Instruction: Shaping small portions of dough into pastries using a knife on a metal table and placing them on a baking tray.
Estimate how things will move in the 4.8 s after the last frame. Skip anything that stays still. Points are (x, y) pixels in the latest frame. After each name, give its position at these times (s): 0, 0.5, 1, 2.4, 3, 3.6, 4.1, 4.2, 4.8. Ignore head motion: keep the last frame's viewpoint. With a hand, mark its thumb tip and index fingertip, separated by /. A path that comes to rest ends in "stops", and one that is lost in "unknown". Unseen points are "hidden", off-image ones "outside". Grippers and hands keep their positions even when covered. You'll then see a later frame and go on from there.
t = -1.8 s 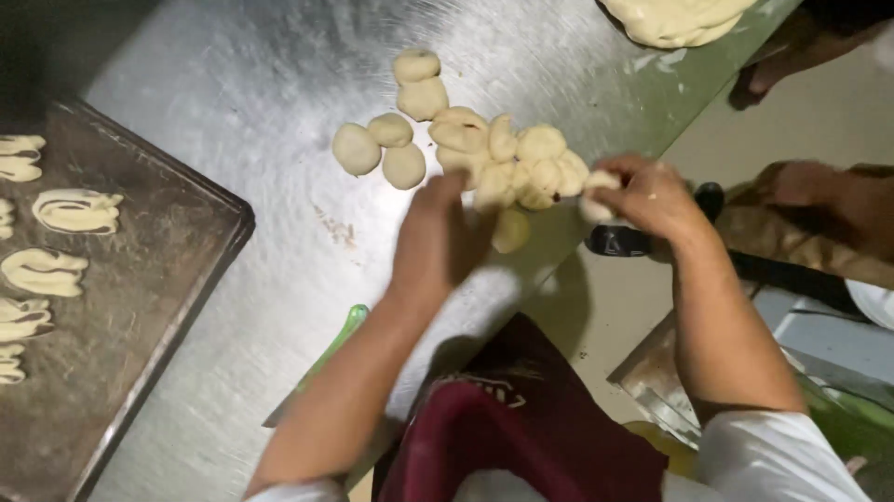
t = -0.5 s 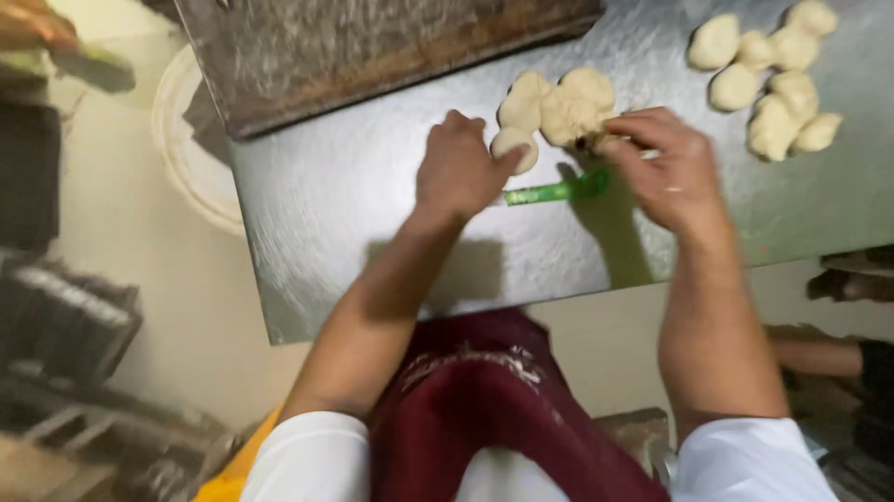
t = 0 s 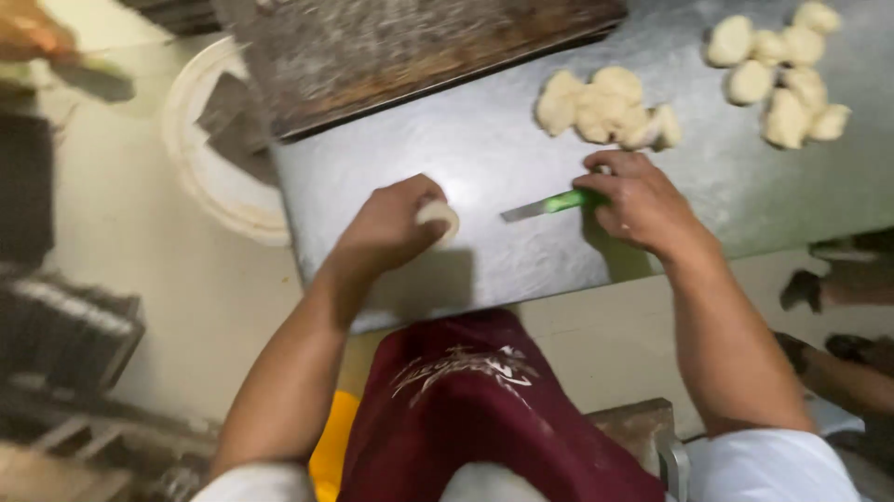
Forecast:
green utility knife: (559, 204) (562, 211) (558, 197) (541, 215) (434, 250) (469, 271) (490, 253) (520, 242) (555, 193)
filled dough portion: (437, 220) (430, 205) (424, 206) (428, 209) (428, 209) (424, 214) (427, 208) (416, 199) (404, 185)
left hand: (443, 224)/(437, 195) (478, 257)/(453, 219) (482, 271)/(453, 227) (413, 334)/(370, 268) (416, 269)/(402, 237) (428, 261)/(399, 246) (424, 219)/(418, 219) (394, 177)/(395, 183) (395, 236)/(380, 218)
right hand: (598, 199)/(578, 177) (587, 240)/(561, 208) (442, 197)/(445, 171) (557, 243)/(543, 211) (467, 298)/(444, 248) (499, 323)/(476, 273) (536, 298)/(501, 251) (565, 284)/(528, 241) (441, 212)/(440, 196)

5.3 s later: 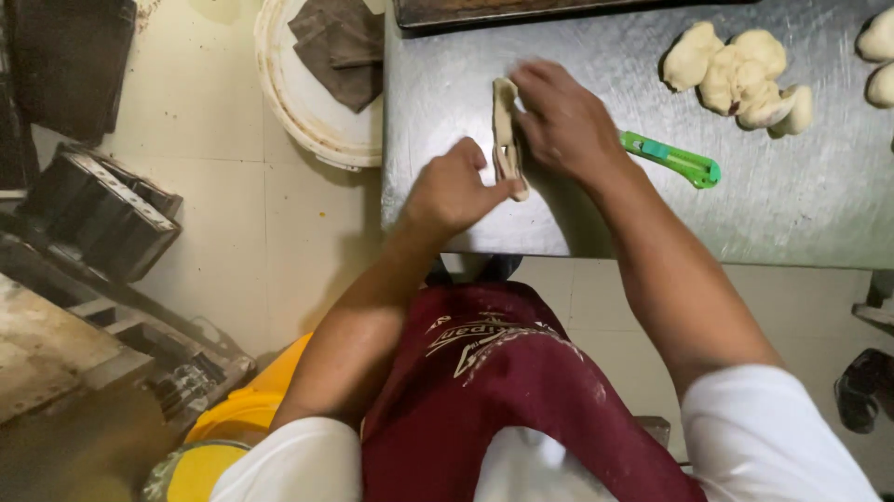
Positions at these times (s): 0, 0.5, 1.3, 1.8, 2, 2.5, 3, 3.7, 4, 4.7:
green utility knife: (651, 151) (651, 151) (651, 151) (651, 151) (651, 151) (651, 151) (651, 151) (649, 153) (564, 208) (551, 235)
filled dough portion: (507, 139) (524, 179) outside outside outside stops
filled dough portion: (793, 110) (793, 110) (793, 110) (793, 110) (776, 97) (811, 166) (516, 164) (531, 168) stops
left hand: (513, 185)/(480, 168) (534, 184)/(515, 161) outside (487, 13)/outside (513, 15)/outside (538, 165)/(507, 118) (547, 226)/(539, 187) (567, 235)/(549, 161) (510, 213)/(500, 176) (517, 230)/(507, 192)
right hand: (526, 121)/(514, 89) (555, 182)/(557, 168) outside (573, 11)/outside (786, 86)/(803, 46) (831, 175)/(807, 152) (520, 161)/(504, 123) (661, 191)/(661, 152) (589, 263)/(578, 199) (572, 301)/(558, 243)

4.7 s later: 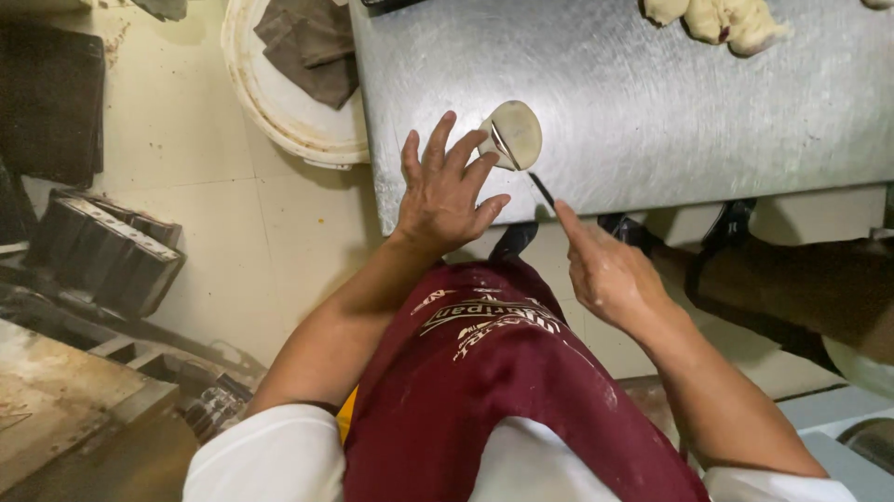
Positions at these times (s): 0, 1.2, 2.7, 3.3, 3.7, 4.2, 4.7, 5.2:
green utility knife: (546, 195) (661, 101) (661, 101) (661, 101) (661, 101) (661, 101) (661, 101) hidden
filled dough portion: (511, 135) (494, 112) (545, 117) outside stops
filled dough portion: outside outside outside outside outside outside outside (547, 112)
filled dough portion: (664, 10) (664, 10) (664, 10) (664, 10) outside outside outside outside
left hand: (511, 196)/(494, 158) (488, 156)/(470, 139) (546, 105)/(530, 87) outside outside (741, 3)/outside (769, 32)/outside (546, 145)/(543, 125)
right hand: (578, 260)/(555, 203) (539, 142)/(534, 121) (573, 135)/(579, 104) outside (796, 0)/outside outside outside (553, 92)/(544, 55)

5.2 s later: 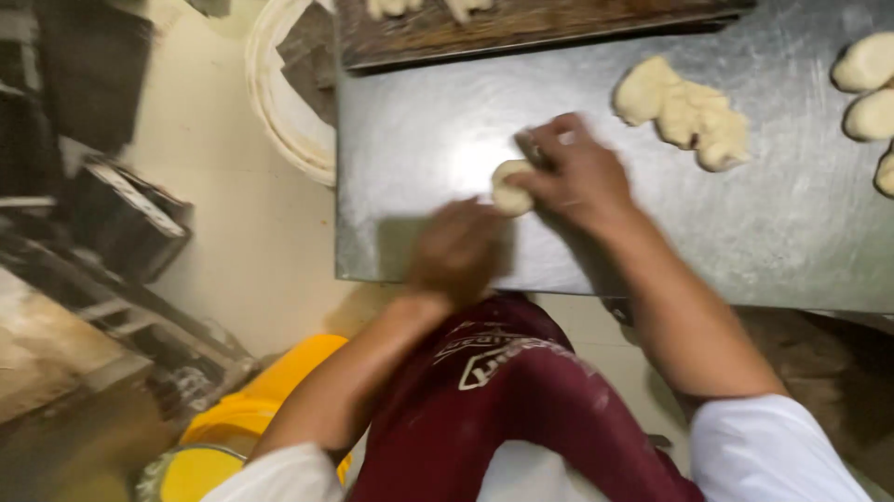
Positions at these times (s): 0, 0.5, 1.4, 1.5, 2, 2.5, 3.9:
green utility knife: hidden hidden (517, 213) (509, 205) (535, 268) (568, 251) (665, 209)
left hand: (497, 225)/(497, 206) (543, 265)/(545, 208) (496, 248)/(506, 201) (496, 252)/(506, 205) (499, 241)/(489, 204) (522, 204)/(514, 202) (498, 250)/(477, 229)
right hand: (516, 173)/(518, 134) (473, 147)/(469, 100) (527, 280)/(528, 217) (519, 269)/(521, 207) (542, 336)/(546, 273) (586, 307)/(567, 247) (530, 200)/(532, 189)

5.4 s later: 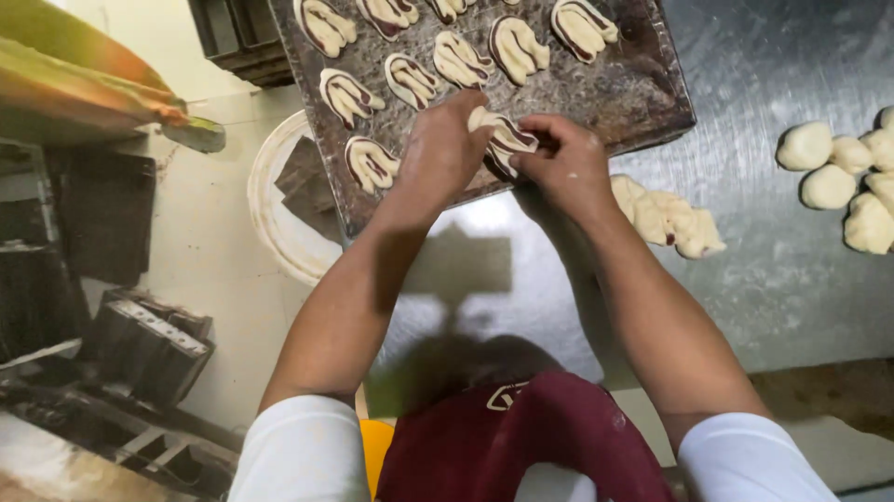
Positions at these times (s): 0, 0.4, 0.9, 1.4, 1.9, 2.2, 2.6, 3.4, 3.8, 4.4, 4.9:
green utility knife: (659, 335) (659, 335) (659, 335) (659, 335) (654, 319) (651, 310) (648, 301) (558, 331) (597, 351) (640, 335) (662, 279)
filled dough portion: (501, 137) (472, 134) (496, 145) stops
filled dough portion: (697, 234) (697, 234) (698, 244) (613, 328) (537, 315) (565, 324) (584, 315) (563, 321) (566, 330) (568, 307) (549, 291)
left hand: (486, 133)/(479, 105) (517, 214)/(510, 128) (676, 234)/(684, 219) (551, 309)/(552, 280) (582, 378)/(580, 342) (609, 394)/(598, 346) (613, 376)/(608, 321) (553, 377)/(549, 332) (574, 380)/(557, 351) (549, 275)/(544, 271) (545, 336)/(527, 312)
right hand: (517, 161)/(519, 131) (560, 174)/(554, 144) (704, 268)/(714, 238) (644, 353)/(639, 344) (516, 294)/(517, 271) (560, 309)/(545, 284) (667, 332)/(659, 314) (577, 397)/(568, 339) (615, 422)/(605, 363) (683, 387)/(650, 348) (586, 323)/(585, 306)

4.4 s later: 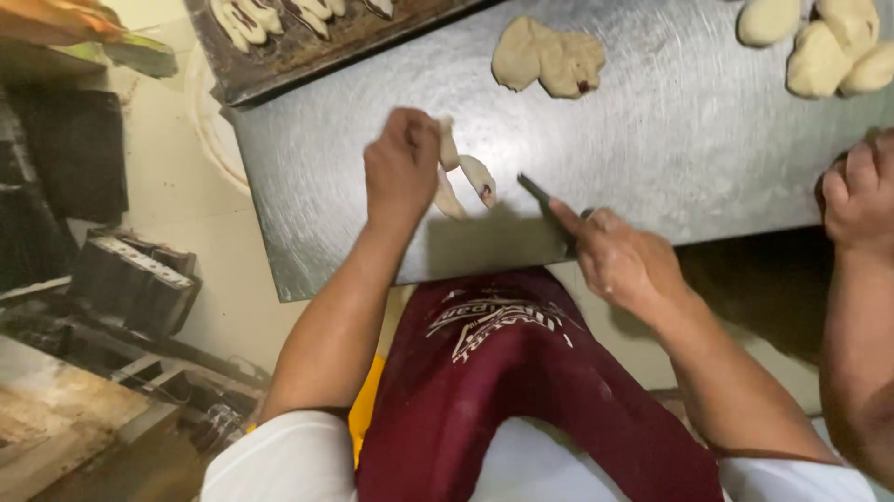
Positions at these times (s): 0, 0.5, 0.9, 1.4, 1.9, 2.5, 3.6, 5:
green utility knife: (548, 206) (572, 140) stops
filled dough portion: (458, 170) (442, 160) (429, 189) (444, 189) (478, 207) outside outside hidden
filled dough portion: (570, 64) (570, 64) (570, 64) (570, 64) (570, 64) (570, 64) (641, 118) (407, 195)
filled dough portion: (518, 54) (518, 54) (518, 54) (518, 54) (518, 54) (518, 54) (536, 43) (501, 40)
left hand: (430, 129)/(430, 130) (441, 207)/(426, 185) (442, 243)/(436, 231) (434, 196)/(417, 161) (465, 204)/(450, 173) outside (519, 55)/(528, 44) (468, 258)/(456, 210)
right hand: (582, 253)/(553, 216) (486, 193)/(486, 175) (461, 239)/(463, 226) (449, 140)/(444, 137) (499, 217)/(501, 203) outside (659, 119)/(633, 100) (354, 177)/(362, 162)

